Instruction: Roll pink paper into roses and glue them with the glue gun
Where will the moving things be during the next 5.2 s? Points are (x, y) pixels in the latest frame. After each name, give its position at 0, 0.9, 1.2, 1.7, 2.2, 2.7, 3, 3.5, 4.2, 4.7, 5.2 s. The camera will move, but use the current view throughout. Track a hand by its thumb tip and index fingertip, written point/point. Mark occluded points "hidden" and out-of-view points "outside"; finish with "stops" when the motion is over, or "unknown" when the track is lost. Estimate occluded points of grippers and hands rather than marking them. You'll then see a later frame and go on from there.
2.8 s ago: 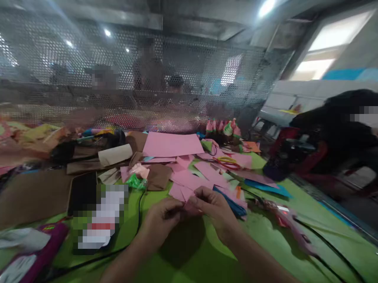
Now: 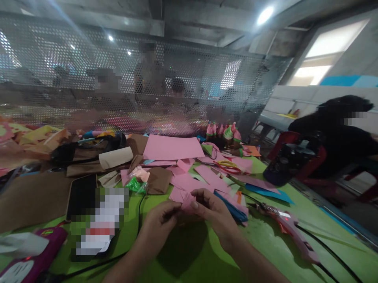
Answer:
pink rolled paper piece: (187, 204) (188, 203) (190, 212) stops
left hand: (178, 214)/(186, 211) (177, 212)/(183, 212) (179, 217)/(186, 216) (182, 218)/(191, 216) (178, 218)/(188, 221) (180, 219)/(188, 213) (182, 219)/(188, 219) stops
right hand: (189, 202)/(190, 197) (189, 207)/(189, 207) (189, 205)/(194, 209) (189, 204)/(192, 211) (189, 202)/(192, 209) (190, 202)/(192, 209) (190, 202)/(191, 209) (187, 205)/(190, 210) (190, 202)/(191, 209) (191, 202)/(191, 209) (189, 204)/(194, 211)

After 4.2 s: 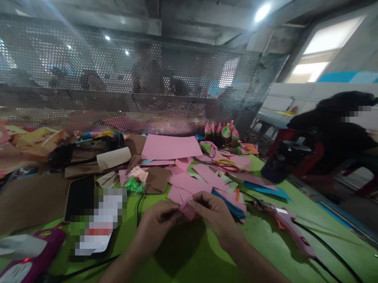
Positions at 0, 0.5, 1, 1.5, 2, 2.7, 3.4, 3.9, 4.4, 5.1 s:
pink rolled paper piece: (187, 210) (189, 211) (189, 211) (188, 209) (188, 210) (187, 202) (184, 201) (184, 202) (189, 204) (185, 207)
left hand: (179, 214)/(186, 215) (181, 214)/(187, 217) (178, 215)/(187, 216) (180, 213)/(186, 216) (180, 213)/(186, 214) (179, 208)/(183, 205) (175, 203)/(180, 200) (179, 211)/(178, 206) (178, 204)/(177, 204) (175, 210)/(183, 203)
right hand: (188, 201)/(190, 207) (189, 201)/(190, 208) (187, 202)/(193, 209) (189, 198)/(192, 202) (190, 199)/(195, 204) (185, 207)/(187, 208) (186, 203)/(185, 203) (187, 202)/(187, 188) (182, 207)/(179, 201) (179, 213)/(179, 207)

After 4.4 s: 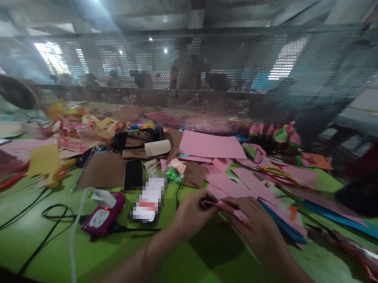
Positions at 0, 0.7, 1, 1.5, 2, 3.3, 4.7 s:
pink rolled paper piece: (229, 209) (225, 210) (224, 212) (228, 212) (226, 211) (218, 171) (224, 169)
left hand: (219, 206)/(219, 206) (215, 211)/(224, 206) (211, 212)/(223, 209) (218, 210)/(226, 208) (221, 210)/(225, 207) (220, 180)/(217, 166) (178, 157)/(176, 154)
right hand: (223, 210)/(219, 203) (222, 214)/(220, 209) (223, 211)/(219, 211) (223, 212)/(219, 215) (225, 212)/(225, 212) (259, 237)/(242, 229) (257, 230)/(250, 226)

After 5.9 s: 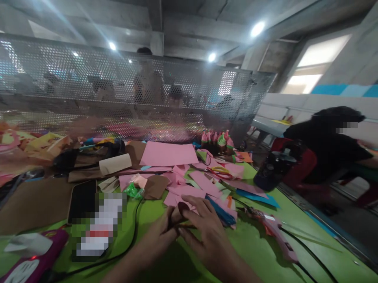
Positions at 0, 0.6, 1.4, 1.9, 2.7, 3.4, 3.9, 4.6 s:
pink rolled paper piece: (179, 175) (181, 173) (182, 190) (175, 191) (178, 197) (178, 193) (180, 193) (173, 198)
brown paper cone: (179, 213) (177, 195) (160, 198) (157, 198) (159, 202) (166, 200) (169, 202) (166, 205)
left hand: (179, 228)/(185, 211) (181, 202)/(181, 190) (173, 202)/(170, 196) (173, 200)/(170, 198) (168, 209)/(168, 203) (174, 207)/(172, 195) (173, 208)/(173, 198) (178, 206)/(177, 197)
right hand: (184, 225)/(177, 213) (189, 173)/(185, 172) (182, 191)/(180, 188) (173, 196)/(175, 191) (172, 203)/(170, 199) (174, 194)/(177, 195) (175, 195)/(179, 197) (169, 199)/(176, 202)

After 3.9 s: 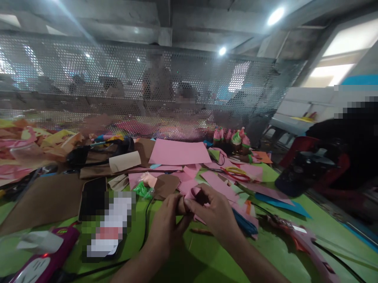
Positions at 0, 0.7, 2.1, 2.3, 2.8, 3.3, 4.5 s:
pink rolled paper piece: (194, 197) (187, 203) (185, 198) (185, 197) (181, 200) (181, 203) (178, 203)
brown paper cone: (181, 206) (179, 210) (181, 211) (180, 210) (177, 213) (176, 217) (174, 219)
left hand: (186, 213)/(186, 202) (192, 212)/(190, 202) (183, 202)/(187, 197) (182, 201)/(185, 197) (184, 203)/(187, 201) (182, 200)/(189, 202) (179, 200)/(177, 215)
right hand: (189, 199)/(194, 202) (182, 204)/(190, 207) (188, 210)/(183, 216) (185, 211)/(182, 217) (184, 214)/(178, 222) (185, 214)/(180, 221) (185, 214)/(182, 221)

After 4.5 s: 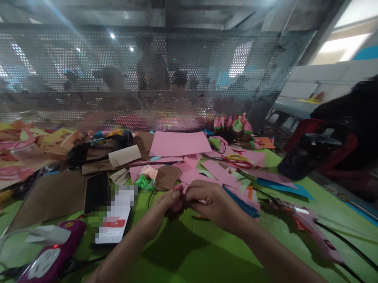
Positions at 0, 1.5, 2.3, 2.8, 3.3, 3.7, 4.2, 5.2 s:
pink rolled paper piece: (178, 193) (178, 190) (190, 216) (199, 231) (186, 208) (185, 207) (184, 206) (180, 202)
brown paper cone: (175, 208) (176, 206) (186, 224) (192, 239) (182, 223) (182, 220) (180, 218) (177, 216)
left hand: (180, 189)/(178, 204) (178, 191)/(180, 201) (195, 214)/(198, 195) (207, 236)/(208, 196) (186, 204)/(192, 186) (186, 204)/(191, 186) (189, 202)/(192, 186) (182, 194)/(187, 185)
right hand: (186, 203)/(183, 209) (182, 202)/(182, 205) (255, 200)/(243, 181) (251, 220)/(250, 196) (251, 215)/(245, 193) (248, 216)/(251, 194) (257, 225)/(274, 200) (281, 231)/(260, 209)

